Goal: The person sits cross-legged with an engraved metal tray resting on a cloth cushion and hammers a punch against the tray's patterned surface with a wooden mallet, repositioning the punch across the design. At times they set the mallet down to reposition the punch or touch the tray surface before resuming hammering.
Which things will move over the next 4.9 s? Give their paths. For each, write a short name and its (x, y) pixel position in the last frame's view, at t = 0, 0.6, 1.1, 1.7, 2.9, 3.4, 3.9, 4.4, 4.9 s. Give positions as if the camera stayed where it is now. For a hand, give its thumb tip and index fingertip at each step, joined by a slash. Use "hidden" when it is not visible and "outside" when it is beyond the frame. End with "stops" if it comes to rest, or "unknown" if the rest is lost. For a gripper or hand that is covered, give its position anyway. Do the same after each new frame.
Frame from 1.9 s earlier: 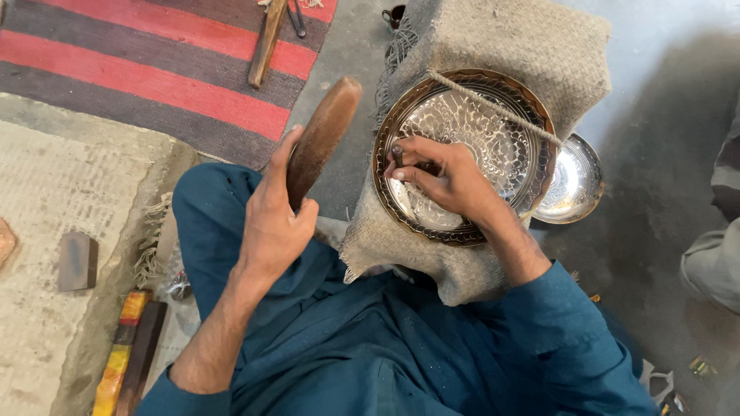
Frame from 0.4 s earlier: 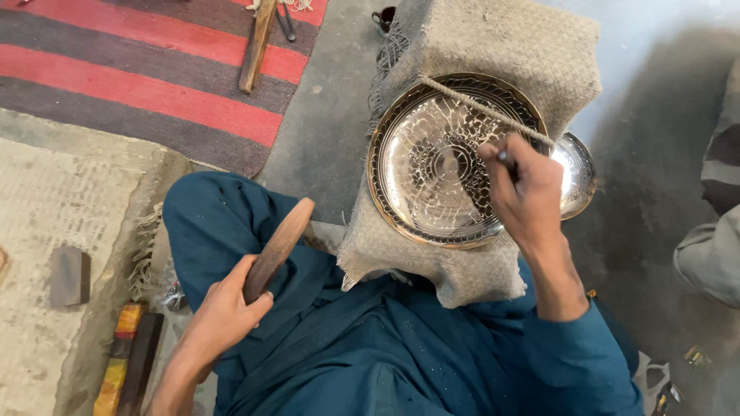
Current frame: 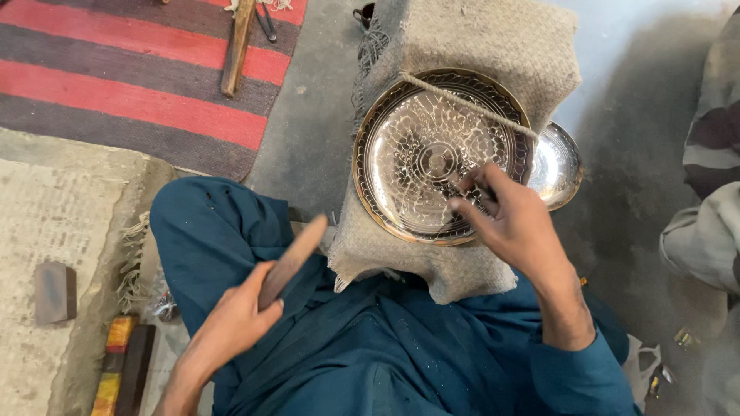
wooden mallet stick: (275, 281) (293, 372) (293, 372) (308, 345) (314, 260) (315, 234) (314, 225) (308, 229) (312, 222)
small metal punch: (482, 193) (535, 183) (560, 151) (575, 169) (393, 187) stops
left hand: (282, 303)/(276, 260) (303, 265)/(303, 237) (375, 150)/(376, 116) (297, 327)/(288, 320) (319, 278)/(313, 236) (303, 246)/(303, 186) (302, 229)/(312, 166) (297, 222)/(313, 164) (302, 215)/(310, 157)
right hand: (449, 207)/(467, 188) (518, 154)/(514, 166) (543, 135)/(531, 143) (566, 184)/(567, 169) (395, 205)/(391, 177) stops

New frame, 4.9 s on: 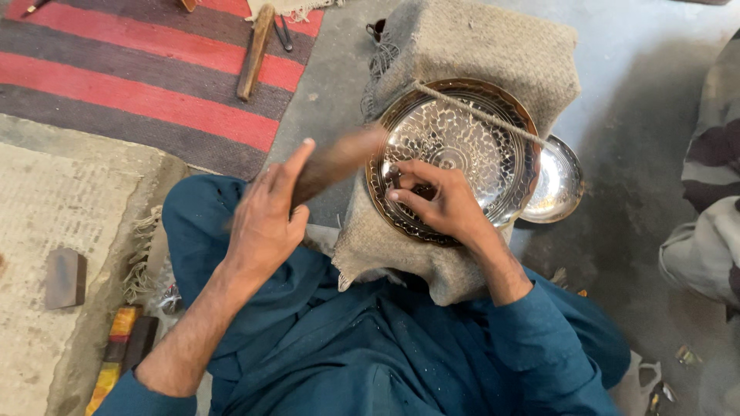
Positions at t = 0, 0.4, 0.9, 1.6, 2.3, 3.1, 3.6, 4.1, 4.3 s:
wooden mallet stick: (305, 183) (304, 180) (300, 190) (299, 195) (307, 201) (305, 185) (312, 176) (306, 180) (304, 175)
left hand: (301, 204)/(311, 143) (303, 200)/(313, 139) (295, 201)/(318, 146) (299, 209)/(318, 149) (308, 231)/(313, 169) (297, 199)/(327, 145) (304, 195)/(321, 139) (300, 189)/(326, 140) (301, 187)/(324, 137)

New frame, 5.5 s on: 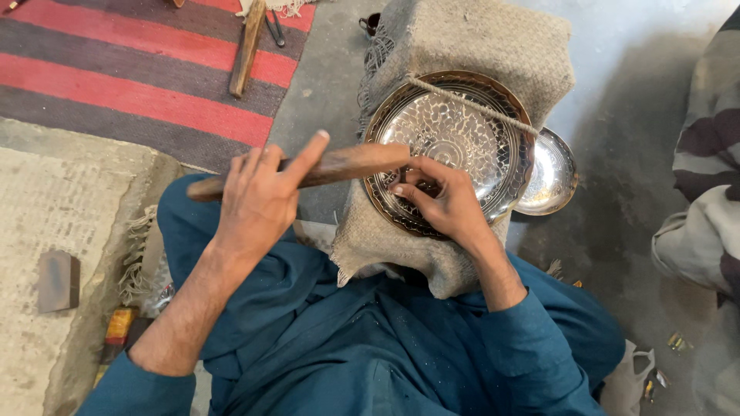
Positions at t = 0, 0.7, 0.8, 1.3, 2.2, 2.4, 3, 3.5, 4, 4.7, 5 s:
wooden mallet stick: (299, 172) (311, 185) (313, 183) (319, 175) (312, 176) (315, 174) (313, 180) (312, 164) (301, 184) (290, 355) (303, 352)
small metal punch: (402, 174) (405, 177) (407, 175) (406, 177) (407, 180) (408, 180) (409, 178) (403, 176) (437, 161) (495, 201) (527, 223)
left hand: (295, 190)/(317, 133) (306, 216)/(314, 154) (306, 212)/(315, 148) (306, 205)/(325, 140) (304, 193)/(325, 139) (307, 191)/(328, 137) (300, 198)/(325, 144) (310, 195)/(312, 127) (290, 207)/(305, 154) (269, 354)/(289, 325) (343, 227)/(346, 205)
right hand: (397, 188)/(397, 164) (403, 193)/(405, 164) (403, 193)/(407, 165) (400, 193)/(408, 167) (402, 196)/(405, 169) (402, 195)/(406, 170) (402, 191)/(401, 166) (397, 191)/(397, 170) (428, 168)/(430, 149) (457, 350)/(437, 347) (537, 232)/(521, 213)

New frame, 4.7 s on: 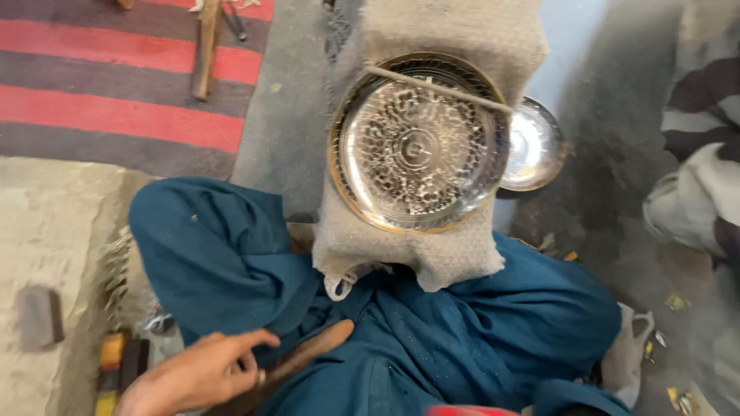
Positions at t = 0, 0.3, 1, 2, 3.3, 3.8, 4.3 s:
wooden mallet stick: (277, 372) (287, 372) (287, 372) (287, 372) (298, 322) (285, 325) (241, 261)
small metal punch: (474, 192) (510, 215) (534, 144) hidden hidden (523, 177) (404, 174)
left hand: (258, 371)/(277, 336) (316, 233)/(317, 209) (352, 128)/(346, 85) (496, 367)/(530, 321) (303, 332)/(310, 324) (280, 349)/(293, 305) (259, 290)/(262, 263)
right hand: (437, 376)/(413, 378) (523, 224)/(503, 204) (506, 123)/(504, 116) (487, 199)/(495, 213) (465, 193)/(525, 149) (516, 186)/(512, 176) (396, 189)/(402, 162)

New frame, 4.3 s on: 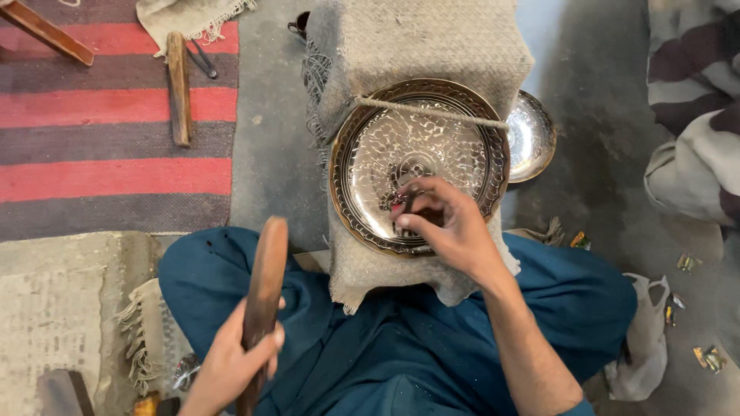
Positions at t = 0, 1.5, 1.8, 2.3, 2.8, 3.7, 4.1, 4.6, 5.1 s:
wooden mallet stick: (259, 319) (292, 207) (294, 210) (287, 209) (289, 197) (293, 196) (288, 202) (283, 264) (289, 251)
small metal punch: (407, 206) (386, 201) (387, 201) (387, 205) (386, 201) (387, 198) (380, 203) (380, 210) (381, 212)
left hand: (281, 341)/(278, 311) (289, 237)/(298, 166) (281, 234)/(303, 172) (280, 230)/(303, 171) (277, 222)/(302, 162) (288, 225)/(298, 154) (280, 224)/(274, 158) (294, 286)/(283, 232) (292, 269)/(279, 209)
right hand: (402, 221)/(403, 193) (385, 220)/(387, 190) (385, 219)/(388, 193) (385, 221)/(387, 198) (389, 219)/(387, 192) (386, 216)/(388, 187) (386, 221)/(383, 192) (390, 227)/(375, 196) (389, 229)/(380, 199)

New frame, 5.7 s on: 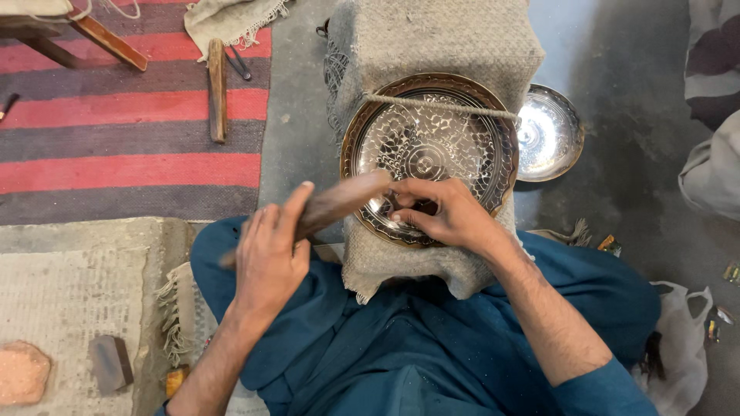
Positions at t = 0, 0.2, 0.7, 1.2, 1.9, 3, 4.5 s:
wooden mallet stick: (308, 218) (307, 216) (305, 215) (306, 210) (311, 229) (314, 242) (317, 229)
left hand: (302, 240)/(305, 184) (303, 237)/(306, 182) (305, 233)/(302, 177) (300, 231)/(308, 175) (314, 249)/(307, 188) (322, 261)/(313, 206) (312, 245)/(316, 192)
right hand: (396, 217)/(388, 188) (398, 218)/(388, 189) (399, 219)/(388, 191) (401, 217)/(391, 189) (397, 217)/(384, 189) (404, 220)/(395, 190) (404, 226)/(400, 208)

